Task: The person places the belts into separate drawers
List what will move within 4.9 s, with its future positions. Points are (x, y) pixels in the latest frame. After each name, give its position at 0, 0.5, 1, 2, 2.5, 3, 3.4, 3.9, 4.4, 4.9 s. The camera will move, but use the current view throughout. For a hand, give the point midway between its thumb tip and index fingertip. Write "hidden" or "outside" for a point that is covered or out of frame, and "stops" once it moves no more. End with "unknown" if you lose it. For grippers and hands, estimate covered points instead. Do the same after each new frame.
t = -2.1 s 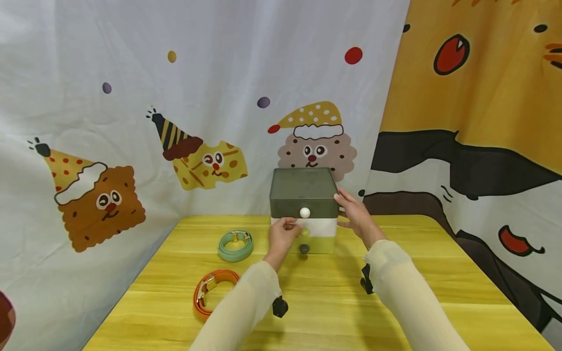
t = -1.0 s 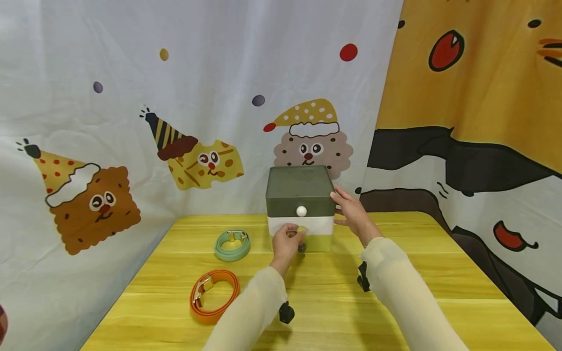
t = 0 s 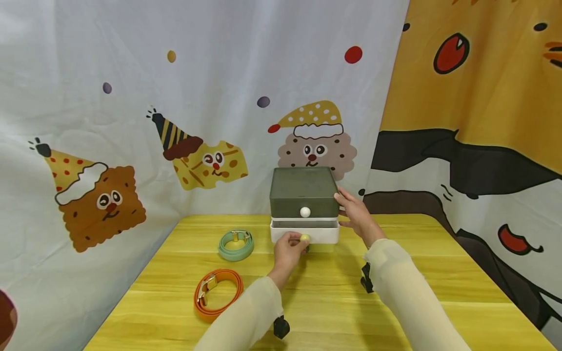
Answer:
white drawer with yellow knob: (305, 232) (305, 236) (305, 239) (306, 245) stops
left hand: (307, 241) (308, 249) (308, 254) (309, 265) (309, 269) (310, 271) (310, 271) (300, 267) (282, 258) (264, 246)

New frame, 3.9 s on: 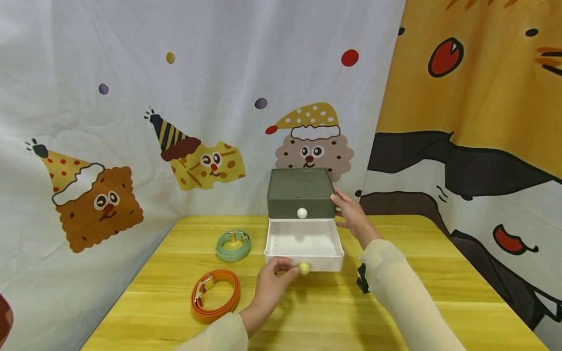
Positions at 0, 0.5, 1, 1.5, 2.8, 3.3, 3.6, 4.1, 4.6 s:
left hand: (297, 267) (279, 258) (261, 246) (241, 245) (200, 277) (202, 287) (203, 290) (202, 297) (204, 302)

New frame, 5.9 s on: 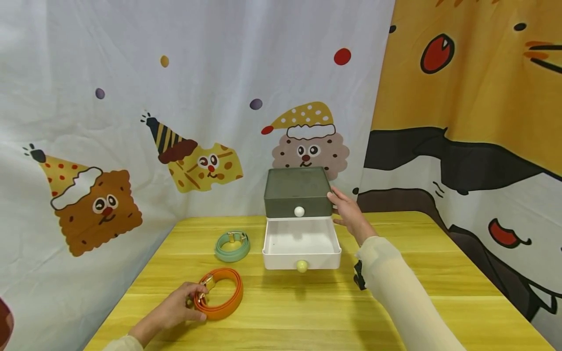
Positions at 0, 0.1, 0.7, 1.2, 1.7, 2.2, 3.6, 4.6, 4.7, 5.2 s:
coiled orange belt: (218, 293) (218, 292) (221, 281) (226, 264) (233, 249) (245, 240) (283, 235) (295, 238) stops
left hand: (208, 307) (208, 306) (211, 295) (216, 276) (223, 260) (237, 249) (275, 243) (289, 244) stops

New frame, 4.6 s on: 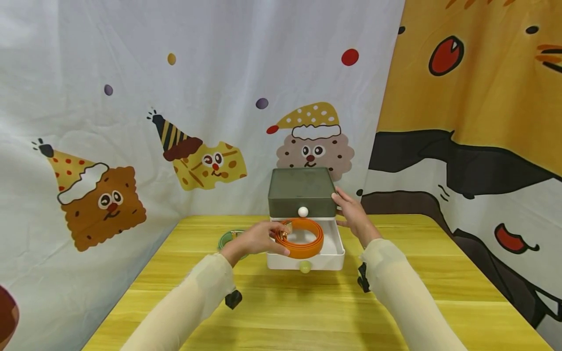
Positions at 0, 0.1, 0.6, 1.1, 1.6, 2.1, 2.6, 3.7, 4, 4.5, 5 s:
left hand: (293, 245) (293, 245) (295, 245) (296, 244) (297, 242) (298, 240) (297, 236) (297, 245) (297, 250) (298, 262) (300, 268)

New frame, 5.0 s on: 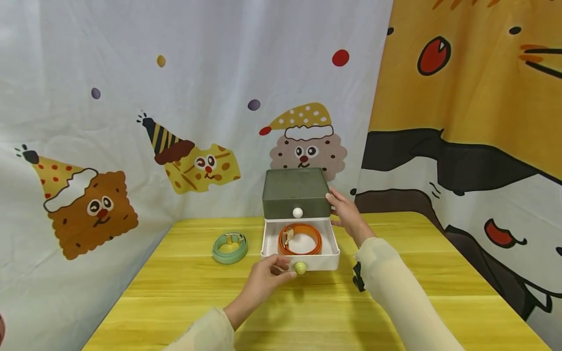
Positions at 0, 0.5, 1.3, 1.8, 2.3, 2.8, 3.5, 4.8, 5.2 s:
white drawer with yellow knob: (300, 251) (300, 251) (301, 250) (301, 250) (301, 247) (301, 245) (299, 241) (298, 234) (298, 231)
left hand: (296, 270) (300, 273) (302, 272) (302, 271) (303, 266) (304, 261) (303, 254) (301, 242) (300, 240)

